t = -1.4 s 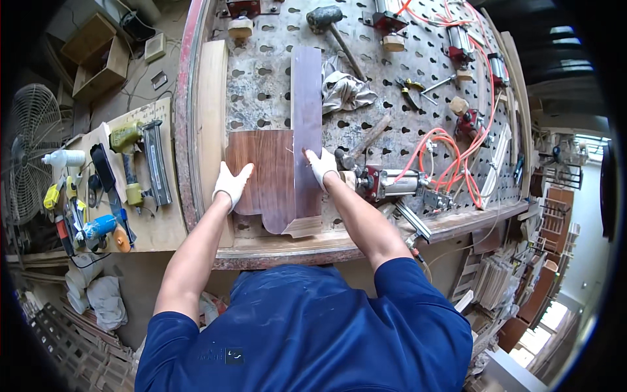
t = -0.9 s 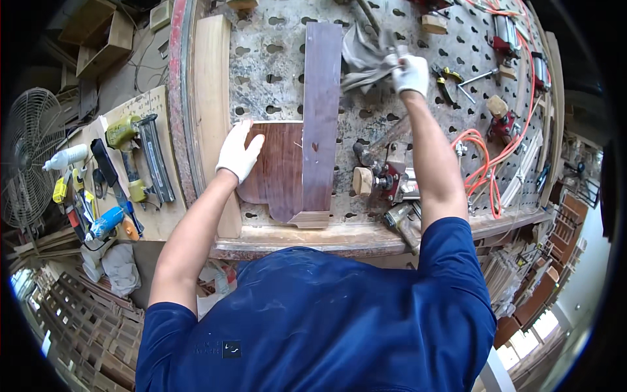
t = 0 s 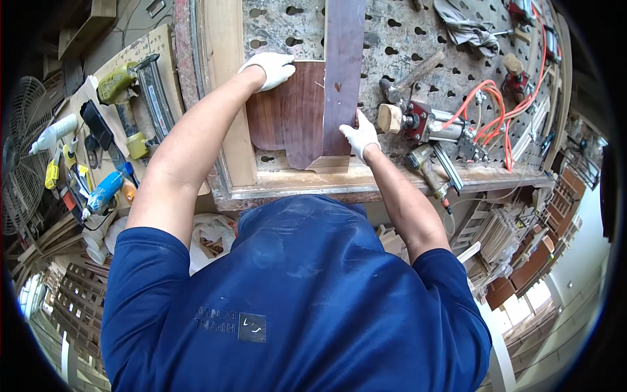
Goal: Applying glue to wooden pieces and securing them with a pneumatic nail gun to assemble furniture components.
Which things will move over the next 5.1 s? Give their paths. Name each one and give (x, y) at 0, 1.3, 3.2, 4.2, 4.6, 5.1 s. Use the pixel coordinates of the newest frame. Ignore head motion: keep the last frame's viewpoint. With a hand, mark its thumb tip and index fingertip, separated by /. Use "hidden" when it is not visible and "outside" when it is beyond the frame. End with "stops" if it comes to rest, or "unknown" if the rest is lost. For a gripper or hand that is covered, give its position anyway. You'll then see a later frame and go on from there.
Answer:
hammer with wooden handle: (411, 76) (411, 76) hidden hidden hidden (394, 35)
left hand: (290, 67)/(288, 60) (269, 122)/(249, 95) (285, 125)/(268, 97) (286, 126)/(271, 99) (286, 129)/(270, 101) (277, 131)/(261, 102)
right hand: (344, 128)/(349, 113) (479, 147)/(479, 148) unknown

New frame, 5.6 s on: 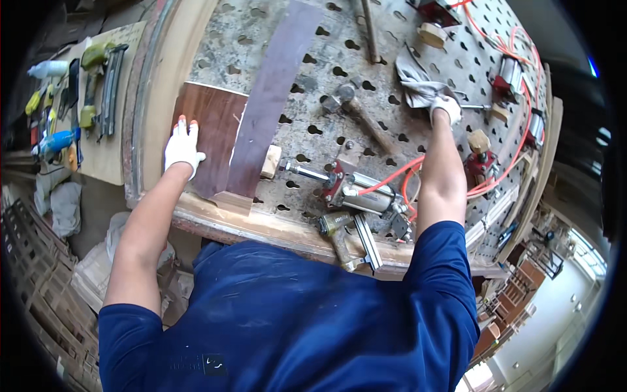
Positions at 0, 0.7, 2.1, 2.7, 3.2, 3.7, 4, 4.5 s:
carved wooden rail and panel assembly with brown back: (240, 125) (231, 137) (235, 120) stops
grey cloth rag: (423, 83) (225, 93) (206, 177) (217, 178) (221, 178) (226, 159) (238, 126) (241, 153)
left hand: (196, 156)/(190, 123) (189, 152)/(183, 123) (161, 139)/(153, 124) stops
right hand: (434, 91)/(446, 92) (245, 106)/(252, 98) (224, 160)/(229, 153) (218, 172)/(227, 165) (223, 169)/(231, 151) (227, 155)/(236, 146) (241, 114)/(252, 117) (234, 158)/(243, 160)

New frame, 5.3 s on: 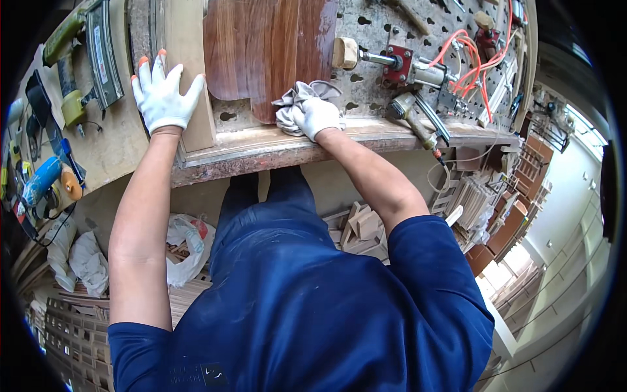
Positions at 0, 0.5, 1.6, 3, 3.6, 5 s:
grey cloth rag: (302, 106) (285, 8) outside stops
olive pneumatic nail gun with air hose: (418, 120) (418, 120) (418, 117) (319, 58) (319, 92) (334, 64)
right hand: (286, 116)/(291, 112) outside (402, 120)/(411, 104) (321, 61)/(321, 64) (322, 100)/(320, 82) (331, 73)/(330, 69)

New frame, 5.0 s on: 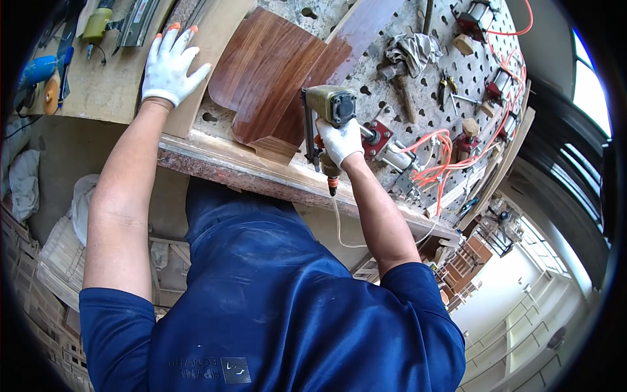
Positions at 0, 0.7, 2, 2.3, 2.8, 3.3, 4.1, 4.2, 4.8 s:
grey cloth rag: (413, 52) (413, 52) (413, 52) (413, 52) (345, 35) (278, 118) (439, 76) stops
olive pneumatic nail gun with air hose: (328, 118) (307, 145) (350, 179) stops
left hand: (203, 61)/(192, 49) (205, 60)/(194, 49) (202, 61)/(192, 49) (195, 65)/(185, 53) (199, 67)/(188, 53) (207, 61)/(194, 49) (187, 62)/(180, 52) (182, 61)/(175, 50) (341, 25)/outside
right hand: (320, 123)/(321, 119) (299, 155)/(304, 130) (347, 184)/(354, 165) (407, 71)/(425, 63) (336, 45)/(340, 40) (260, 150)/(262, 146) (472, 127)/(474, 122) (470, 166)/(471, 163) (421, 186)/(423, 191)

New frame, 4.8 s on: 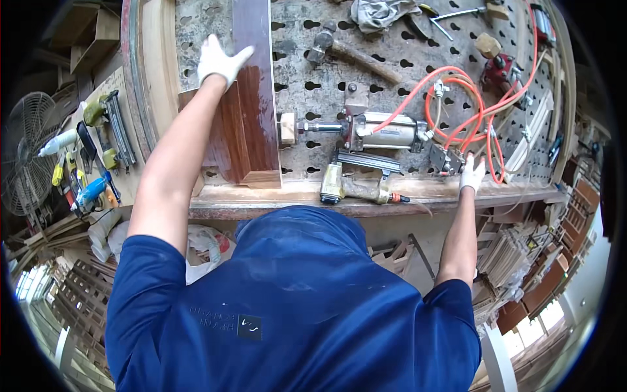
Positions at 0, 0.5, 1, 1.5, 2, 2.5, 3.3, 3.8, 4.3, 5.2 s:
carved wooden rail and panel assembly with brown back: (243, 103) (228, 87) (156, 135) (150, 177) (140, 201) (160, 179) (184, 163) (195, 162) (192, 165) (455, 313)
grey cloth rag: (382, 13) (382, 13) outside (232, 90) (182, 127) (200, 105) (235, 66) (235, 77) (280, 47) hidden
left hand: (248, 48)/(210, 34) (242, 33)/(188, 8) (95, 284)/(43, 220) (90, 287)/(67, 256) (105, 295)/(75, 268) (112, 293)/(87, 272) (122, 285)/(106, 269) (131, 270)/(127, 261) (137, 246)/(139, 242) (322, 241)/(332, 223)
right hand: (471, 151)/(481, 155) (399, 66)/(411, 47) (376, 1)/outside (210, 123)/(214, 120) (172, 157)/(174, 152) (200, 137)/(203, 131) (246, 80)/(253, 74) (248, 89)/(254, 84) (230, 141)/(221, 143) (414, 357)/(423, 351)

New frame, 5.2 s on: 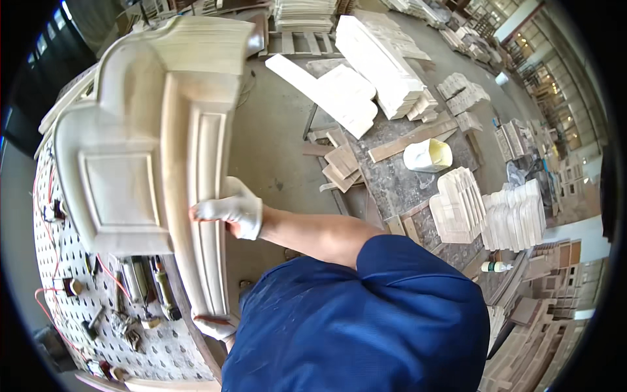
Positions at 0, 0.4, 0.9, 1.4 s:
carved wooden rail and panel assembly with brown back: (171, 162) (378, 68) (417, 114) (361, 67)
pale carved wooden rail and panel assembly: (331, 94) (331, 94) (327, 59) (301, 1)
left hand: (195, 324)/(193, 310) (255, 159)/(251, 162) (310, 109)/(322, 114) (271, 79)/(274, 84)
right hand: (198, 215)/(190, 203) (383, 105)/(388, 92) (414, 146)/(426, 137) (371, 80)/(385, 83)

